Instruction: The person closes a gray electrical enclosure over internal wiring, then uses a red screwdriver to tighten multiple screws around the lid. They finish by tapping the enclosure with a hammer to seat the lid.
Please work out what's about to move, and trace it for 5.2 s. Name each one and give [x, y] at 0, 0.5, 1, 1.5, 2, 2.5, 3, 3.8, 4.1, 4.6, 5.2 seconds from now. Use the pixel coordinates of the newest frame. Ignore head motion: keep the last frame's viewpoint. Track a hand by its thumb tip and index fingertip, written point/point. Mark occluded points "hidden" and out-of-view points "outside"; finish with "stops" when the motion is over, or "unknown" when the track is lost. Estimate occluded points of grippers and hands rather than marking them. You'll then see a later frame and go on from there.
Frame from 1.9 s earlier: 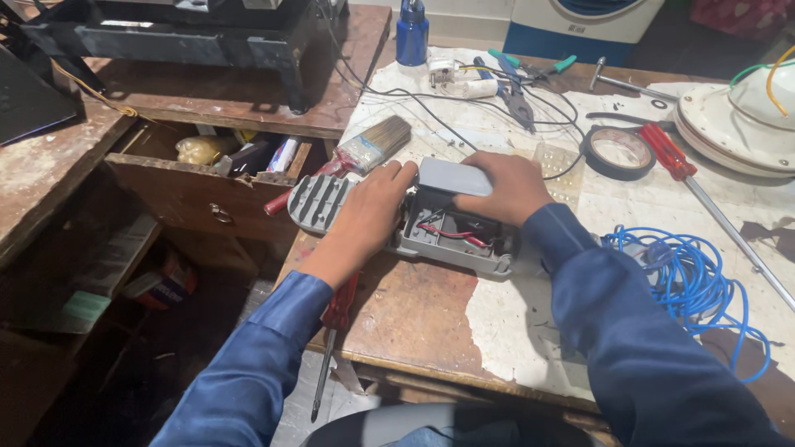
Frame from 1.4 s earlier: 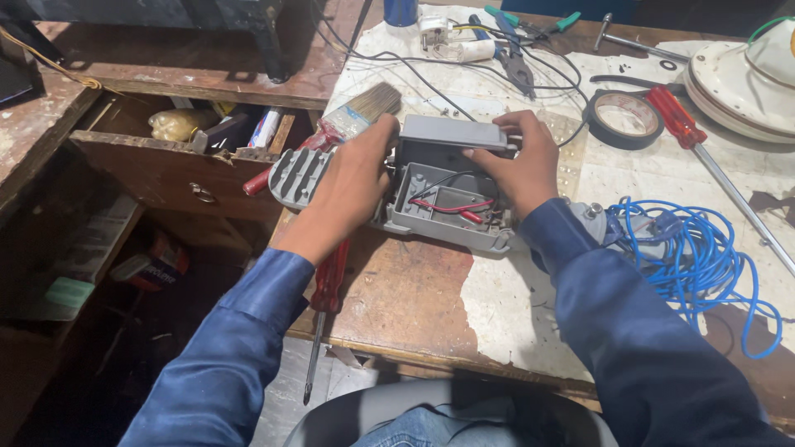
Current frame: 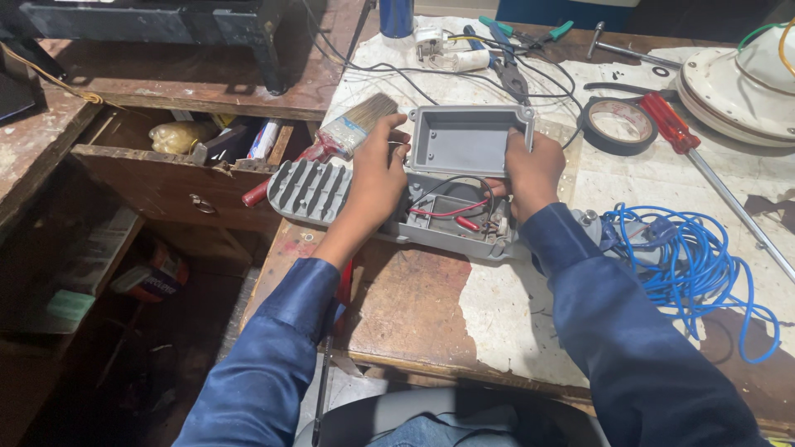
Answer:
gray enclosure lid: [470, 139] [496, 114] [473, 124] [474, 136] [454, 161] [467, 193] [467, 206] [463, 205] [461, 205] [471, 206] [468, 207]
left hand: [402, 148]/[402, 119] [413, 124]/[404, 111] [416, 116]/[407, 120] [449, 152]/[435, 127] [440, 192]/[440, 131] [448, 217]/[455, 155] [452, 239]/[464, 178] [443, 238]/[466, 178] [445, 236]/[461, 149] [453, 242]/[469, 146] [528, 138]/[499, 60]
right hand: [514, 130]/[500, 140] [535, 126]/[550, 106] [510, 149]/[517, 97] [512, 161]/[504, 113] [476, 168]/[474, 118] [584, 104]/[519, 102] [590, 108]/[517, 113] [541, 126]/[513, 154] [489, 194]/[495, 180] [487, 246]/[504, 176] [487, 246]/[509, 181]

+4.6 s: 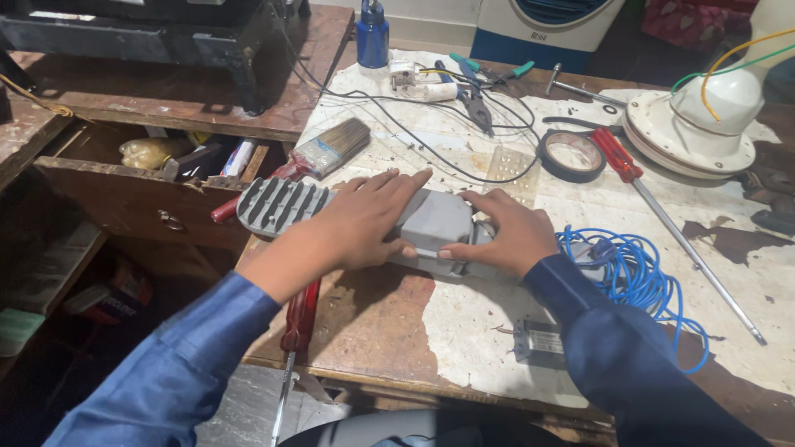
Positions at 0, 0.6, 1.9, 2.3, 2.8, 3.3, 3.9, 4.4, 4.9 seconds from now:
gray enclosure lid: [429, 223] [429, 225] [413, 218] [413, 217] [411, 218] [415, 219] [416, 219] [414, 222] [428, 229]
small metal screw: hidden hidden hidden [352, 192] [342, 227] [349, 222] hidden hidden hidden
left hand: [411, 256]/[426, 168] [480, 163]/[453, 93] [407, 154]/[432, 120] [355, 186]/[347, 152] [341, 224]/[335, 195] [346, 219]/[345, 199] [353, 213]/[352, 199] [355, 182]/[361, 143] [426, 172]/[444, 122]

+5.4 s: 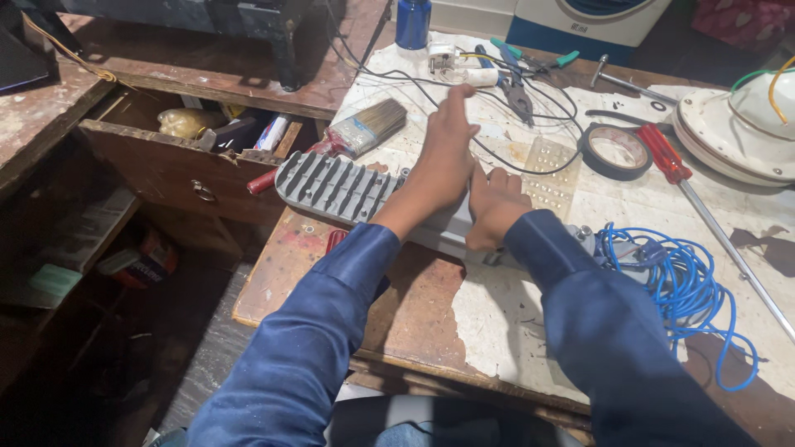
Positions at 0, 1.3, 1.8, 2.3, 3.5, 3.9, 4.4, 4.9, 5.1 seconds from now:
gray enclosure lid: [452, 219] [438, 202] stops
red-handled screwdriver: [335, 241] [335, 241] [335, 241] [335, 241] [357, 99] [383, 121] [370, 112] [398, 115] [404, 119]
left hand: [471, 132]/[473, 84] [372, 213]/[410, 154] [385, 202]/[358, 127] [358, 232]/[328, 172] [361, 50]/outside [399, 63]/outside [395, 25]/outside [424, 14]/outside outside
right hand: [476, 244]/[484, 160] [434, 248]/[475, 173] [438, 247]/[467, 179] stops

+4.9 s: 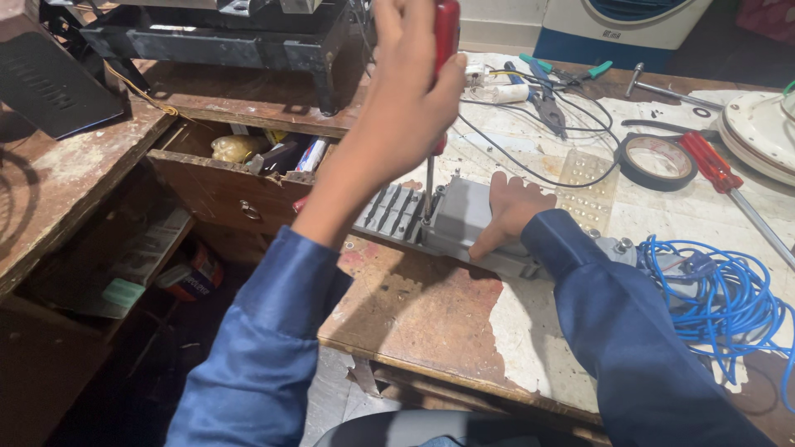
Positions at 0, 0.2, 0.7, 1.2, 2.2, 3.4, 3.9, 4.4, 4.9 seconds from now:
red-handled screwdriver: [436, 140] [442, 144] [431, 140] [437, 141] [455, 141] [437, 143] [457, 125] [459, 62] [497, 145]
small metal screw: [425, 221] [425, 221] [423, 224] [424, 225] [430, 224] [428, 227] [435, 229] [443, 231] [450, 233]
left hand: [461, 53]/outside [497, 33]/outside [482, 25]/outside [482, 17]/outside [485, 13]/outside [471, 8]/outside outside outside/[450, 0] [521, 7]/[513, 28]
right hand: [473, 259]/[498, 195] [475, 259]/[498, 193] [474, 259]/[499, 194] [474, 259]/[498, 191] [474, 263]/[490, 189] [476, 261]/[489, 193] [451, 241]/[483, 187] [458, 225]/[483, 180] [543, 182]/[546, 202]

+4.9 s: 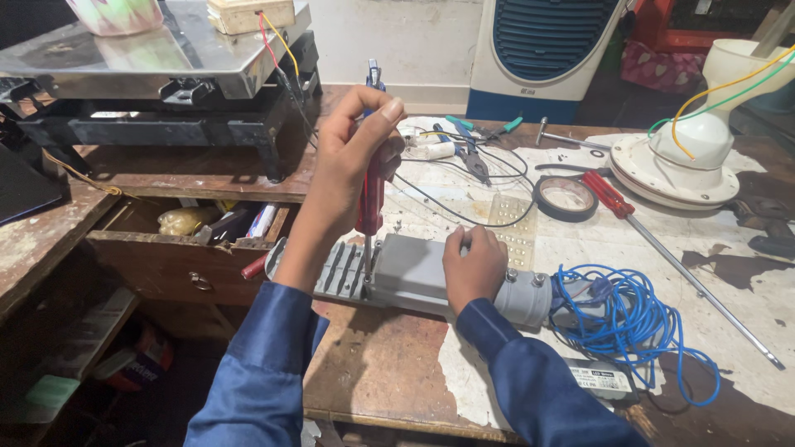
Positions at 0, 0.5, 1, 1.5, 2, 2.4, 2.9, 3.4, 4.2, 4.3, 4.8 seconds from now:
red-handled screwdriver: [369, 216] [359, 206] [374, 205] [356, 195] [371, 203] [341, 172] [368, 200] [361, 150] [346, 180] [346, 177] [365, 198]
small metal screw: [368, 283] [370, 274] [379, 271] [378, 269] [375, 267] [376, 263] [377, 258] stops
left hand: [393, 110]/[393, 122] [350, 88]/[344, 90] [399, 98]/[392, 116] [346, 85]/[349, 102] [389, 93]/[381, 121] [341, 96]/[286, 73] [392, 107]/[386, 96] [371, 81]/[356, 90] [337, 85]/[320, 95] [343, 77]/[325, 90] [362, 83]/[354, 97]
right hand: [460, 228]/[465, 244] [428, 238]/[437, 242] [462, 219]/[464, 232] [454, 226]/[466, 246] stops

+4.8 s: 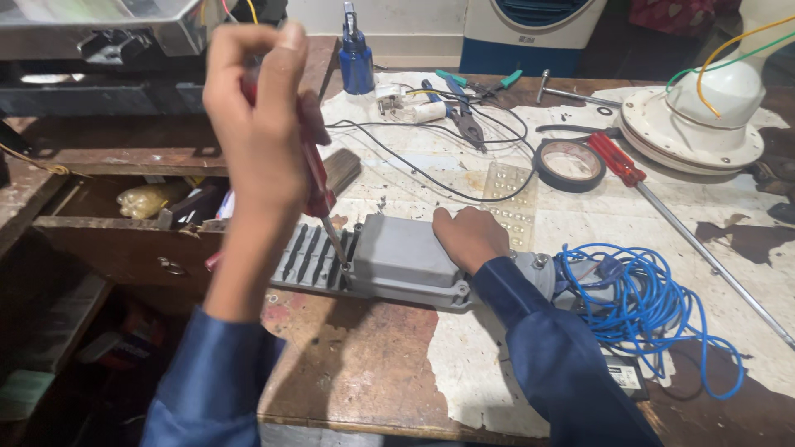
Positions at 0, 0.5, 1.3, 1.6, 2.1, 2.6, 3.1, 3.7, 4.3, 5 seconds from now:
red-handled screwdriver: [316, 196] [325, 130] [319, 153] [313, 146] [318, 205] [342, 207] [322, 206] [312, 206] [309, 204] [297, 206]
left hand: [293, 28]/[289, 51] [333, 47]/[311, 56] [335, 72]/[298, 84] [327, 54]/[305, 69] [331, 93]/[281, 62] [392, 159]/[379, 97] [379, 141]/[379, 89] [388, 190]/[400, 170] [389, 199]/[408, 167] [379, 209]/[397, 164]
right hand: [442, 212]/[459, 235] [441, 215]/[459, 238] [440, 209]/[459, 228] [439, 210]/[458, 230] [440, 215]/[458, 233] [441, 216]/[457, 236] [441, 214]/[458, 240] [443, 217]/[454, 247] [443, 217]/[453, 248] [441, 203]/[442, 207]

